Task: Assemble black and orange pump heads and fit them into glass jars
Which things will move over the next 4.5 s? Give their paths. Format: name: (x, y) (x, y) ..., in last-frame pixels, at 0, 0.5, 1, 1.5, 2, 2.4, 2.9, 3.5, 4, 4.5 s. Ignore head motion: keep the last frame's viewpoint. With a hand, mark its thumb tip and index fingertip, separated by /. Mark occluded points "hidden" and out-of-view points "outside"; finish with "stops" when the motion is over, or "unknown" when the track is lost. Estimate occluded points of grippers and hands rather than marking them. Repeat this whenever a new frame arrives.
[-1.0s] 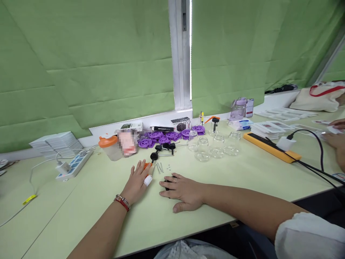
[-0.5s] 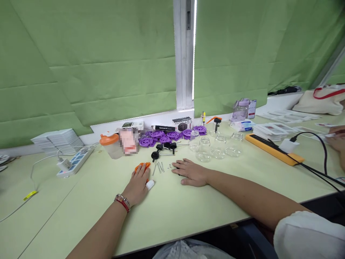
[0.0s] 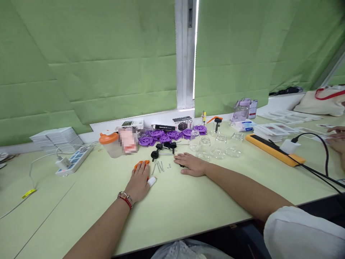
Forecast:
black pump head: (155, 154) (155, 154) (155, 154) (150, 149) (123, 158) (125, 163) (124, 162) (149, 161) (157, 166) (156, 169)
orange pump lever: hidden hidden hidden hidden (146, 165) (145, 165) (143, 161) (172, 150) (165, 162) (164, 164)
left hand: (154, 178)/(150, 166) (153, 177)/(149, 163) (155, 154)/(152, 147) (152, 154)/(152, 152) (125, 154)/(124, 152) (127, 158)/(123, 157) (126, 156)/(123, 154) (154, 160)/(152, 154) (164, 171)/(163, 159) (155, 159)/(162, 161)
right hand: (181, 173)/(173, 161) (181, 173)/(173, 160) (181, 173)/(174, 159) (181, 173)/(174, 159) (146, 175)/(150, 176) (144, 170)/(148, 170) (149, 163)/(152, 167) (175, 157)/(178, 160) (169, 165)/(170, 168) (167, 166)/(169, 171)

